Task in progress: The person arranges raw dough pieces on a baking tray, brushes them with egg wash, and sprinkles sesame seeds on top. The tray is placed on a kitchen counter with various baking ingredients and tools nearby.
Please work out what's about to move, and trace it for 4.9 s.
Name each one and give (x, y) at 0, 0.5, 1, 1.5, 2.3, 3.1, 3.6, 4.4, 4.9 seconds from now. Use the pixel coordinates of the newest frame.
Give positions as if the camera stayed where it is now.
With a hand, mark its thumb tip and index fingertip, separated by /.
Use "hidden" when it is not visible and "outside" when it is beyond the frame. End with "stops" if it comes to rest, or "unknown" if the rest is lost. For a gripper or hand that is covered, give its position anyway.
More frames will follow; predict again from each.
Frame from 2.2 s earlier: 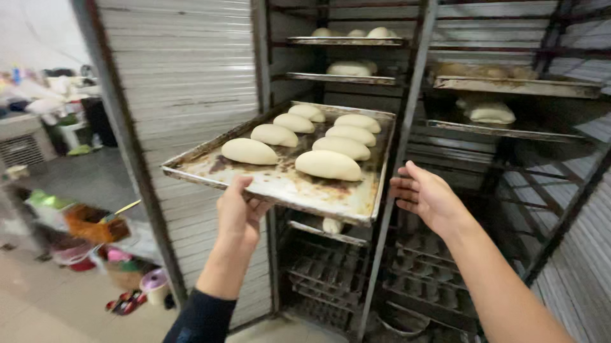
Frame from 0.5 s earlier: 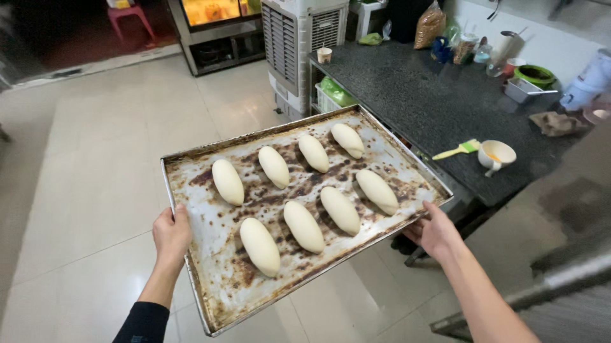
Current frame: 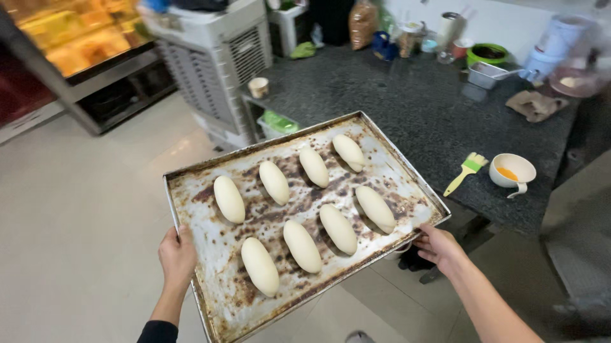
metal baking tray with dough rolls: (301, 214) (335, 147) (361, 133) (367, 121) (372, 118) stops
small razor blade: hidden hidden (273, 78) (273, 78) (273, 78) (263, 103) (290, 82) (349, 70) (342, 62)
left hand: (183, 226)/(186, 234) (255, 116)/(254, 124) (303, 82)/(302, 85) (324, 79)/(324, 79) (289, 76)/(286, 86) (260, 99)/(261, 106) (285, 82)/(286, 84) (344, 66)/(342, 69) (339, 61)/(336, 64)
right hand: (423, 225)/(416, 232) (427, 178)/(424, 185) (423, 175)/(416, 183) (404, 180)/(397, 191) (399, 77)/(397, 82) (358, 66)/(356, 72) (333, 68)/(331, 78) (351, 73)/(352, 79) (374, 74)/(370, 81)

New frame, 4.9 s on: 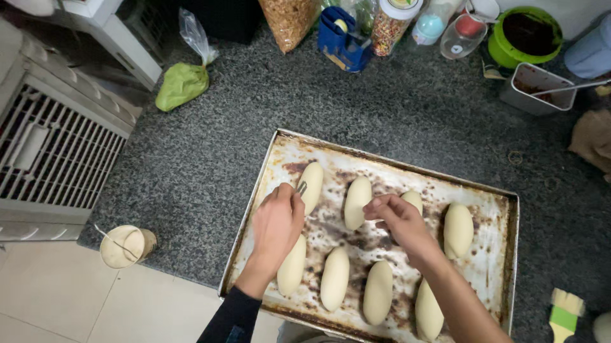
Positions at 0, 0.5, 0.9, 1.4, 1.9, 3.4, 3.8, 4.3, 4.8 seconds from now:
left hand: (296, 195)/(291, 200) (311, 173)/(302, 166) (307, 173)/(304, 166) (322, 223)/(314, 222) (365, 191)/(359, 188) (433, 213)/(427, 212) (427, 261)/(419, 258) (487, 245)/(476, 244) (493, 232)/(487, 231)
right hand: (377, 201)/(369, 209) (390, 199)/(383, 208) (390, 202)/(381, 211) (395, 204)/(386, 211) (427, 218)/(419, 223) (495, 245)/(485, 249) (499, 250)/(487, 252) (527, 265)/(514, 269) (553, 279)/(537, 283)

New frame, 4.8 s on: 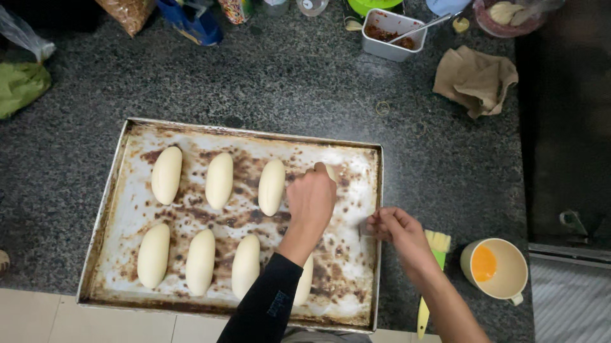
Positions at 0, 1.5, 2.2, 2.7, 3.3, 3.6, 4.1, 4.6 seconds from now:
left hand: (324, 177)/(320, 177) (100, 270)/(96, 277) (122, 247)/(120, 248) (125, 309)/(120, 312) (175, 256)/(173, 256) (181, 267)/(178, 265) (198, 301)/(190, 301) (229, 261)/(227, 260)
right hand: (385, 211)/(375, 217) (209, 233)/(206, 237) (217, 245)/(215, 252) (219, 246)/(218, 250) (247, 251)/(244, 255) (249, 252)/(247, 258) (261, 254)/(258, 263) (299, 261)/(294, 265)

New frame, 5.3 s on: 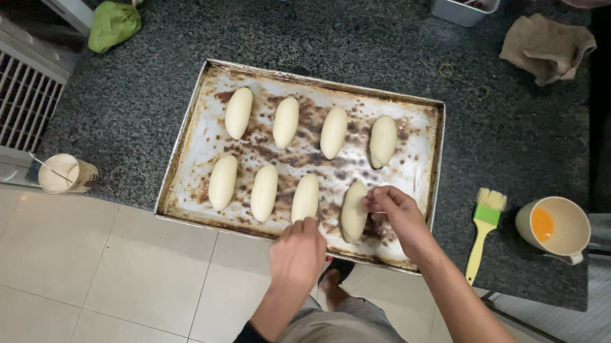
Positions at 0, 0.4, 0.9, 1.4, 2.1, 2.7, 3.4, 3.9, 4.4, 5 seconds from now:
small razor blade: hidden hidden hidden (341, 222) (101, 212) (108, 191) stops
yellow and green pastry brush: (482, 231) (482, 231) (482, 231) (482, 231) (482, 231) (482, 231) (482, 231) (485, 240) (492, 235) (491, 220)
cream cup of egg wash: (554, 226) (554, 226) (554, 226) (554, 226) (554, 226) (554, 226) (554, 226) (554, 226) (540, 217) (552, 219)
left hand: (317, 233)/(312, 233) (363, 203)/(356, 204) (363, 209)/(361, 207) (342, 235)/(334, 232) (88, 223)/(98, 223) (66, 208)/(78, 210) (356, 183)/(363, 168) (505, 265)/(501, 262) (520, 259)/(523, 252) (543, 229)/(532, 225)
right hand: (378, 192)/(369, 199) (410, 199)/(401, 203) (420, 200)/(409, 206) (394, 192)/(386, 196) (240, 146)/(237, 150) (213, 150)/(211, 156) (512, 193)/(491, 211) (595, 254)/(591, 251) (575, 251)/(554, 249) (589, 253)/(559, 255)

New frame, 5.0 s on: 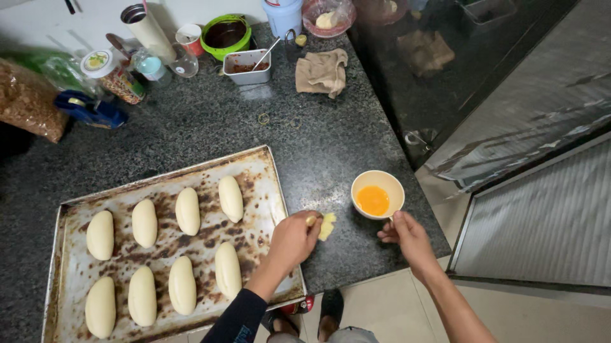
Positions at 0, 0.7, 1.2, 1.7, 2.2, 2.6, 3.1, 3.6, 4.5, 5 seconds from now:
yellow and green pastry brush: (319, 224) (217, 225) (222, 225) (177, 238) outside (60, 225) (68, 273) (26, 269) (60, 252) (77, 260)
cream cup of egg wash: (377, 195) (319, 208) (263, 230) (212, 234) (137, 223) (146, 212) (143, 212) (135, 216) (133, 226) (139, 229)
left hand: (322, 219)/(322, 218) (233, 226)/(235, 214) (226, 230)/(220, 233) (168, 254)/(158, 243) outside (37, 227)/(41, 225) (47, 277)/(49, 275) outside/(14, 266) (41, 261)/(43, 255) (66, 256)/(65, 255)
right hand: (398, 212)/(387, 224) (344, 224)/(340, 234) (289, 242)/(287, 247) (232, 243)/(234, 250) (147, 237)/(151, 245) (148, 232)/(150, 245) (143, 230)/(144, 242) (134, 235)/(134, 243) (133, 246)/(134, 260) (141, 250)/(144, 263)

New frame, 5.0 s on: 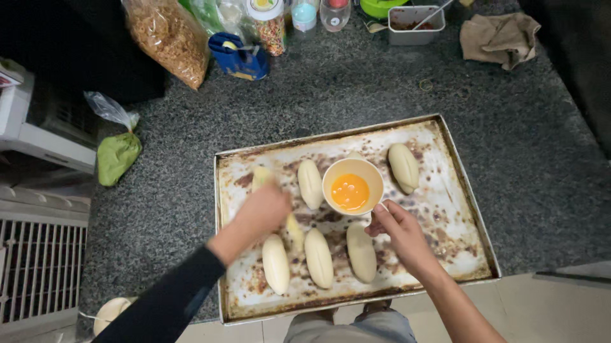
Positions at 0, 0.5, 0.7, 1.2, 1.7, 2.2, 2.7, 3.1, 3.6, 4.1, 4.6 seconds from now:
yellow and green pastry brush: (284, 212) (325, 189) (376, 195) (396, 206) (346, 152) (335, 201) (331, 196) (286, 170) (308, 177) (331, 218) (355, 231)
cream cup of egg wash: (352, 187) (363, 195) (375, 204) (382, 214) (392, 187) (413, 173) (399, 173) (382, 171) (387, 174) (393, 179) (409, 181)
left hand: (282, 207)/(280, 205) (348, 189)/(345, 182) (398, 200)/(388, 198) (405, 210)/(391, 216) (360, 159)/(354, 157) (339, 212)/(335, 211) (331, 200)/(328, 198) (291, 171)/(290, 164) (312, 179)/(306, 182) (321, 224)/(327, 219) (349, 233)/(353, 229)
right hand: (379, 208)/(374, 222) (394, 210)/(391, 224) (408, 218)/(402, 231) (416, 226)/(408, 234) (425, 204)/(415, 214) (443, 195)/(435, 207) (426, 192)/(420, 206) (409, 192)/(404, 204) (412, 195)/(406, 209) (418, 200)/(410, 214) (440, 197)/(431, 209)

